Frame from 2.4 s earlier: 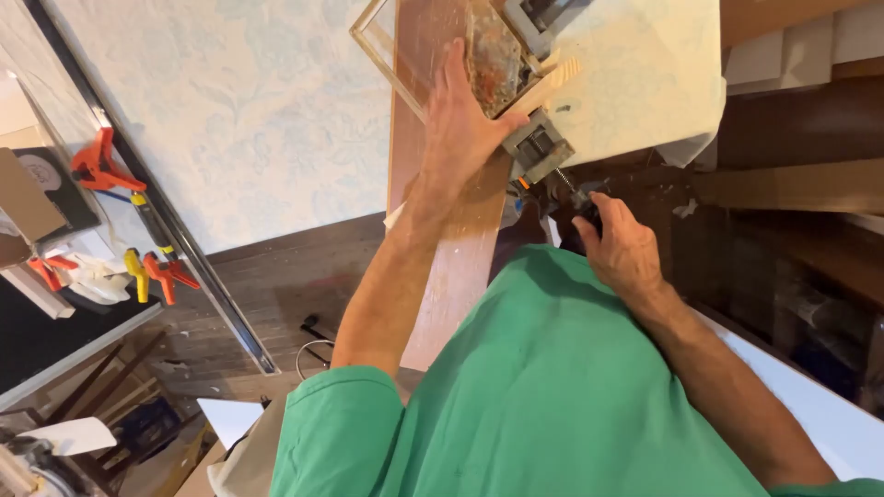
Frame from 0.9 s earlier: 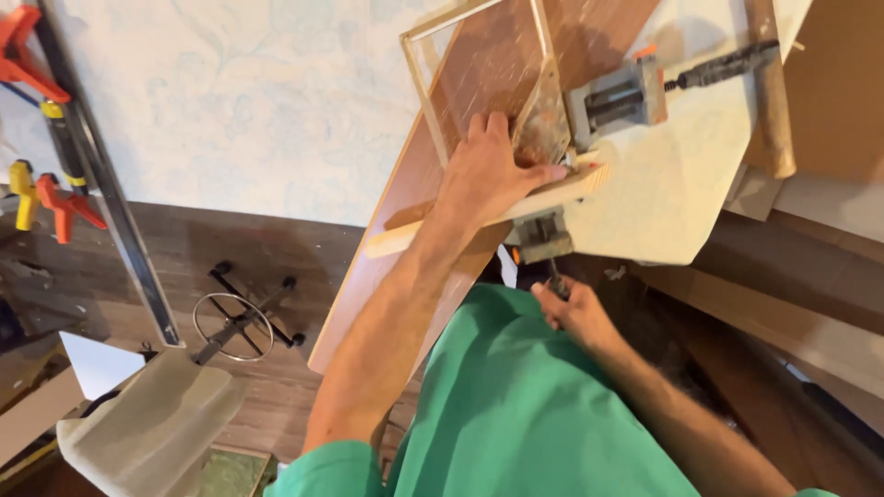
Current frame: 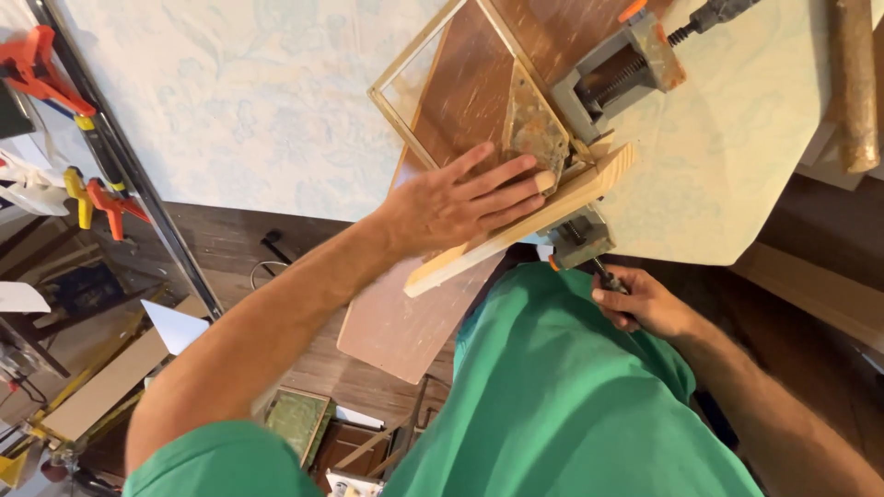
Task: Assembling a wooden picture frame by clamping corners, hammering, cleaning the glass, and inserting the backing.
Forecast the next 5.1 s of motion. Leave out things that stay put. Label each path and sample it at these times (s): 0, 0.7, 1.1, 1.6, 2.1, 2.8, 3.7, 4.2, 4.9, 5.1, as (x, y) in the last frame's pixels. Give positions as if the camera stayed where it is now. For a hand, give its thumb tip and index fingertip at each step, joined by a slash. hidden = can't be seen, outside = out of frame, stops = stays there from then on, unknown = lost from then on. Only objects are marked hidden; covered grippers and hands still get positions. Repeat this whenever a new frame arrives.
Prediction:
gold wooden picture frame: (470, 90) (457, 94) (463, 101) (465, 95) (465, 94) (474, 88) (472, 91) (471, 94) (471, 112) (472, 113)
gray metal corner clamp: (591, 159) (595, 156) (595, 160) (598, 162) (596, 161) (600, 160) (602, 155) (604, 150) (598, 161) (600, 137)
mitered pine wood strip: (522, 224) (519, 225) (523, 226) (522, 227) (522, 224) (524, 224) (528, 224) (530, 229) (540, 233) (540, 232)
paint-stained triangular block: (533, 127) (534, 123) (539, 128) (541, 123) (543, 119) (550, 117) (547, 114) (549, 116) (544, 125) (542, 126)
left hand: (489, 203)/(544, 194) (499, 195)/(547, 192) (502, 196)/(552, 193) (500, 204)/(552, 193) (509, 211)/(552, 196) (517, 209)/(556, 192) (520, 206)/(558, 188) (522, 209)/(560, 191) (524, 207)/(556, 194) (533, 211)/(561, 193)
right hand: (592, 297)/(601, 304) (586, 282)/(608, 277) (589, 296)/(605, 311) (590, 296)/(602, 308) (585, 291)/(600, 306) (584, 296)/(606, 316) (588, 275)/(614, 308) (595, 283)/(620, 309) (562, 263)/(650, 182) (554, 225)/(618, 165)

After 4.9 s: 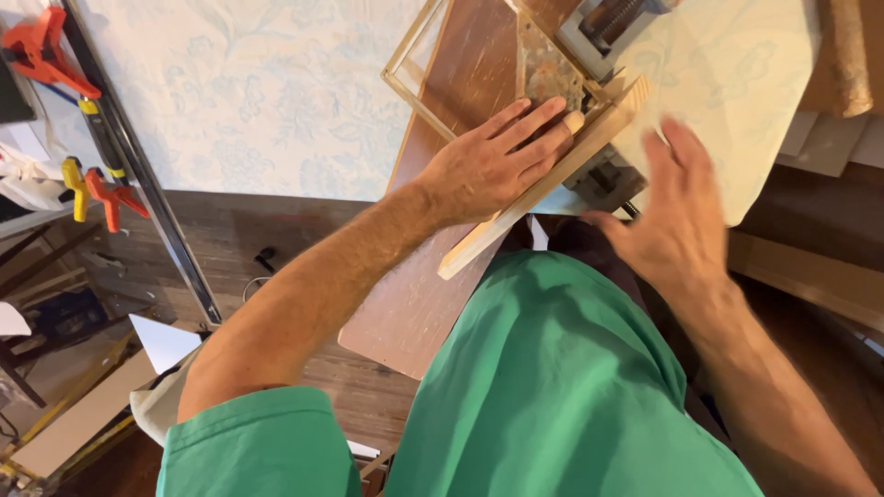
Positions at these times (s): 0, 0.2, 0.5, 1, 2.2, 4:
gold wooden picture frame: (477, 62) (479, 59) (505, 63) (523, 62) (537, 40) (604, 71)
gray metal corner clamp: (601, 104) (601, 78) (609, 72) (604, 104) (614, 97) (592, 223)
mitered pine wood strip: (547, 182) (547, 180) (539, 191) (544, 193) (542, 183) (392, 182)
paint-stained triangular block: (547, 72) (547, 68) (561, 64) (566, 55) (577, 39) (565, 182)
left hand: (529, 157)/(561, 142) (540, 158)/(567, 137) (551, 158)/(574, 135) (562, 160)/(596, 127) (567, 138)/(613, 123) (501, 310)/(487, 308)
right hand: (570, 216)/(650, 131) (559, 180)/(621, 101) (584, 169)/(591, 130) (641, 240)/(663, 218) (617, 237)/(636, 253) (735, 216)/(763, 190)

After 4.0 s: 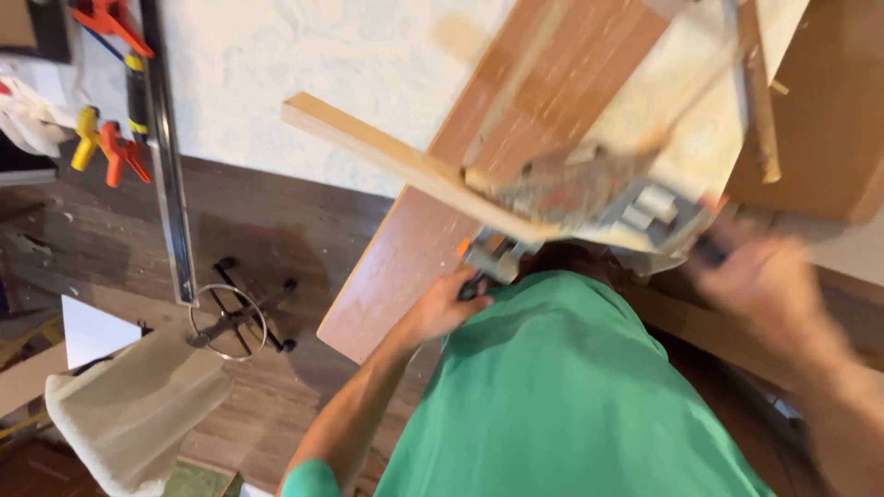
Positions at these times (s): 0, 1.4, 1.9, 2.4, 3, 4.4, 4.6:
gold wooden picture frame: (608, 104) (518, 51) stops
gray metal corner clamp: (580, 228) (573, 113) stops
mitered pine wood strip: (421, 168) (442, 133) stops
paint-stained triangular block: (566, 186) (526, 96) stops
left hand: (492, 299)/(479, 297) (523, 252)/(520, 244) (564, 240)/(571, 235) (563, 222)/(564, 225) (565, 215)/(560, 222) (542, 119)/(541, 140) (540, 119)/(539, 141)
right hand: (683, 246)/(703, 232) (581, 219)/(577, 208) (562, 244)/(566, 227) (566, 231)/(570, 214) (566, 223)/(573, 212) unknown

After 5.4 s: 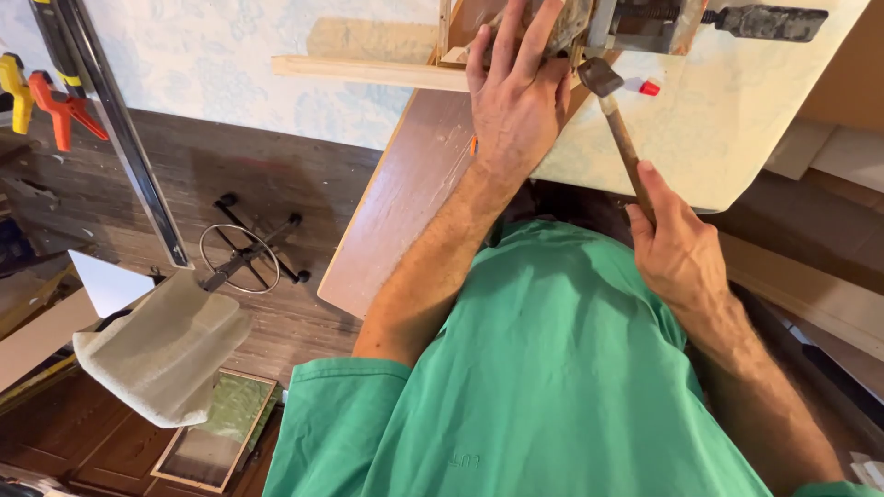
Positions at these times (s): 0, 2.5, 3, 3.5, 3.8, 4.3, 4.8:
gray metal corner clamp: (608, 30) (608, 30) (608, 30) (608, 30) (587, 78) (581, 92) (586, 110)
wooden-handled hammer: (624, 142) (631, 155) (675, 147) outside outside stops
right hand: (632, 210)/(647, 165) (655, 234)/(660, 197) (692, 227)/(699, 185) (856, 55)/outside (759, 15)/(745, 21) (719, 60)/(733, 44) (782, 59)/(777, 90)

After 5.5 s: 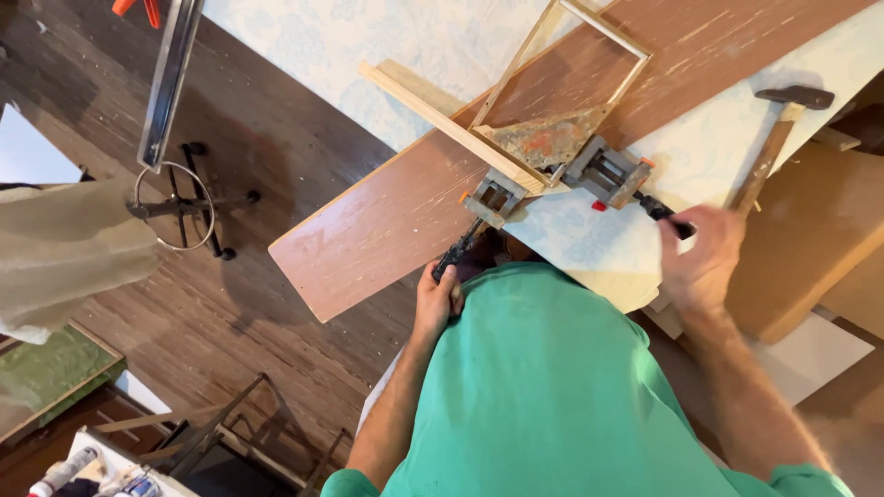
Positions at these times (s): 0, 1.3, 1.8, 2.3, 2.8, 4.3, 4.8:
gold wooden picture frame: (562, 86) (562, 86) (562, 86) (562, 86) (562, 86) (480, 76) (523, 171)
mitered pine wood strip: (456, 131) (456, 131) (456, 131) (453, 121) (463, 120) (408, 11) (408, 11)
paint-stained triangular block: (548, 141) (548, 141) (548, 141) (594, 24) (724, 40) hidden (727, 22)
small red cap: (599, 206) (515, 236) hidden hidden hidden hidden (567, 167)
left hand: (451, 265)/(452, 270) (380, 250)/(380, 254) (441, 180)/(442, 168) (453, 182)/(497, 154) (484, 132)/(490, 133) (369, 119)/(379, 105) (425, 209)/(431, 200)
right hand: (656, 224)/(668, 219) (525, 224)/(512, 227) (546, 191)/(556, 149) (594, 93)/(617, 4) (703, 77)/(754, 39) (561, 186)/(566, 191) (712, 137)/(689, 151)

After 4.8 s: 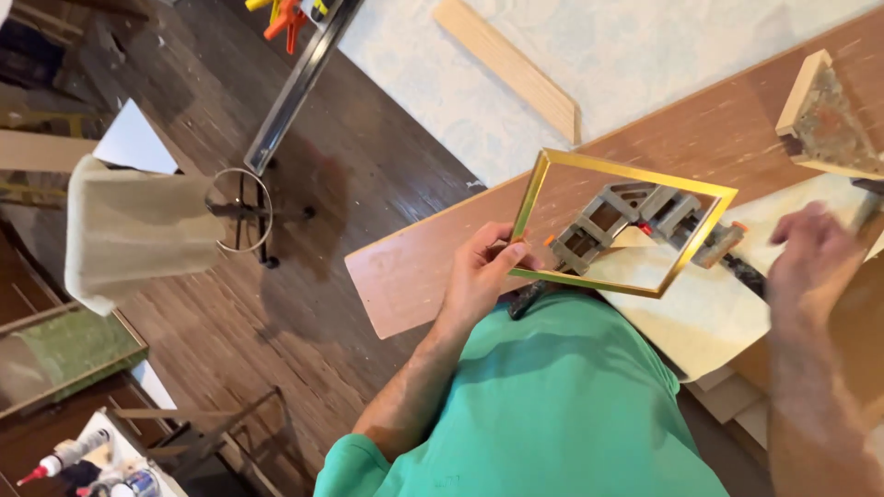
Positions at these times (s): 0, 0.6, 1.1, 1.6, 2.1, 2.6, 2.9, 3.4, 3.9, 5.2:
gold wooden picture frame: (622, 224) (634, 272) (547, 302) (495, 315) (467, 334) (439, 341) (412, 343) (327, 347) (183, 348) hidden
left hand: (522, 245)/(528, 238) (557, 286)/(562, 280) (475, 314)/(479, 302) (420, 347)/(422, 330) (401, 366)/(402, 349) (369, 371)/(373, 364) (355, 373)/(372, 371) (285, 383)/(303, 370) (168, 404)/(194, 385) unknown
right hand: (799, 220)/(774, 230) (580, 238)/(586, 214) (502, 258)/(492, 235) (409, 278)/(407, 269) (382, 299)/(383, 295) (414, 305)/(418, 279) (404, 316)/(386, 298) (307, 332)/(292, 328) (172, 336)/(151, 328) unknown

